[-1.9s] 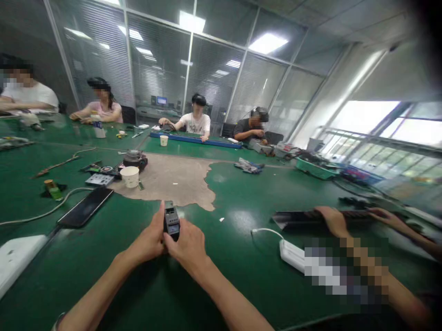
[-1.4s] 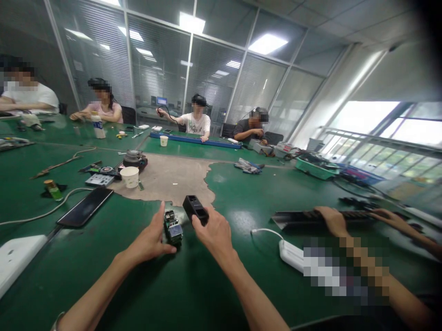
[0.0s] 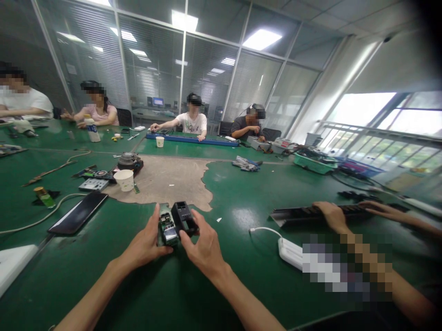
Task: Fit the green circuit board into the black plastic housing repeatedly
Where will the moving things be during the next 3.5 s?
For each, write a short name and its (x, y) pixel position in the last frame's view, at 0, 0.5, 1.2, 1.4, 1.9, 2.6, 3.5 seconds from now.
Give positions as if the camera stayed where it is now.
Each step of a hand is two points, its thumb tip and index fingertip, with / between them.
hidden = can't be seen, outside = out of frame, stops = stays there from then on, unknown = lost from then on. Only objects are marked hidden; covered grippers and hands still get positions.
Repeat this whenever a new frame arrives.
black plastic housing: (184, 219) (170, 223) (169, 228) (170, 228) (169, 226) (190, 219) (179, 216)
right hand: (186, 232)/(192, 210) (169, 236)/(177, 209) (168, 245)/(181, 213) (169, 244)/(182, 214) (168, 242)/(181, 213) (186, 233)/(202, 207) (178, 229)/(195, 202)

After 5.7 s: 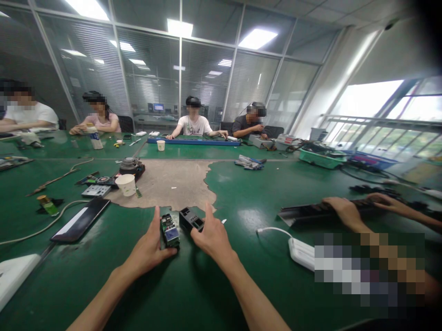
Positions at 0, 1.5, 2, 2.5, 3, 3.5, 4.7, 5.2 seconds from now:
black plastic housing: (191, 221) (167, 222) (165, 227) (165, 227) (191, 214) (197, 221) (165, 221) (166, 226)
right hand: (198, 228)/(210, 202) (163, 237)/(180, 203) (159, 242)/(179, 203) (165, 238)/(179, 205) (195, 215)/(208, 191) (197, 230)/(209, 204) (165, 230)/(178, 199) (164, 233)/(175, 208)

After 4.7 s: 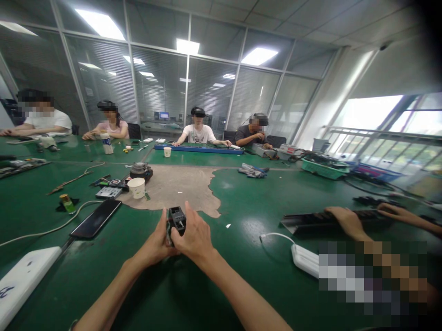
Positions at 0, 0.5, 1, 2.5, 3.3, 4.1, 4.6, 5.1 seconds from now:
black plastic housing: (177, 221) (177, 225) (180, 228) (180, 228) (177, 220) (198, 223) (191, 218) (183, 214)
right hand: (177, 228)/(188, 201) (176, 232)/(185, 209) (177, 239)/(190, 211) (179, 240)/(185, 231) (177, 232)/(181, 222) (201, 232)/(206, 216) (194, 226)/(196, 218) (186, 221)/(188, 215)

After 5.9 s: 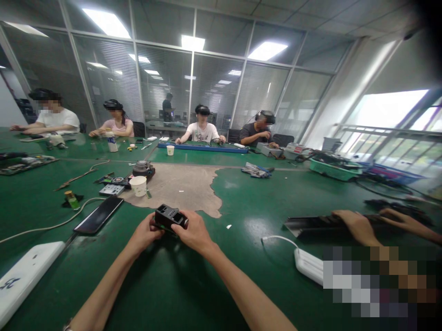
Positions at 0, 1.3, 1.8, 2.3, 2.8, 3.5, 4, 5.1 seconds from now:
black plastic housing: (171, 219) (174, 216) (169, 224) (164, 225) (197, 214) (200, 223) (172, 218) (165, 226)
left hand: (165, 230)/(163, 214) (164, 231)/(163, 214) (160, 233)/(160, 213) (157, 230)/(160, 214) (158, 227)/(161, 215) (160, 227)/(163, 217) (159, 227)/(163, 218) (153, 227)/(158, 216)
right hand: (176, 225)/(177, 214) (179, 220)/(178, 215) (174, 233)/(177, 224) (165, 236)/(173, 227) (201, 220)/(202, 215) (204, 228)/(206, 222) (175, 223)/(179, 219) (163, 237)/(174, 228)

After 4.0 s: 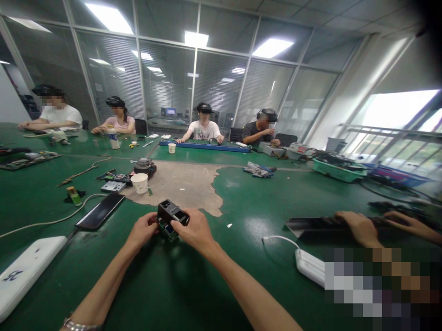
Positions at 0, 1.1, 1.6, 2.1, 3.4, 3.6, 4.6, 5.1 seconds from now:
black plastic housing: (173, 215) (166, 224) (181, 206) (196, 220) (168, 217) (166, 219) (167, 221) (194, 218)
right hand: (176, 221)/(179, 216) (163, 234)/(174, 226) (184, 210)/(186, 207) (201, 224)/(201, 217) (169, 224)/(175, 218) (168, 228)/(174, 217) (168, 228)/(173, 222) (198, 223)/(197, 216)

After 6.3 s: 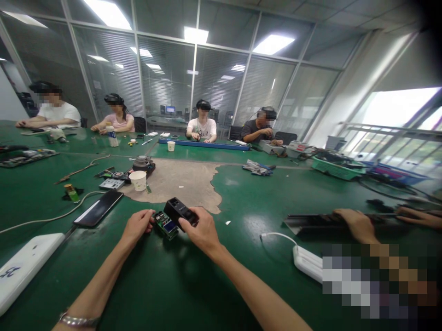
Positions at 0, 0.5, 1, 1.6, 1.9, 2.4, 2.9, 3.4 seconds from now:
black plastic housing: (181, 213) (166, 216) (163, 223) (164, 224) (165, 221) (190, 214) (194, 220) (176, 214)
right hand: (184, 220)/(187, 212) (168, 223)/(174, 215) (164, 233)/(171, 215) (165, 234)/(171, 219) (166, 229)/(172, 217) (196, 219)/(195, 214) (196, 227)/(202, 211) (180, 219)/(182, 211)

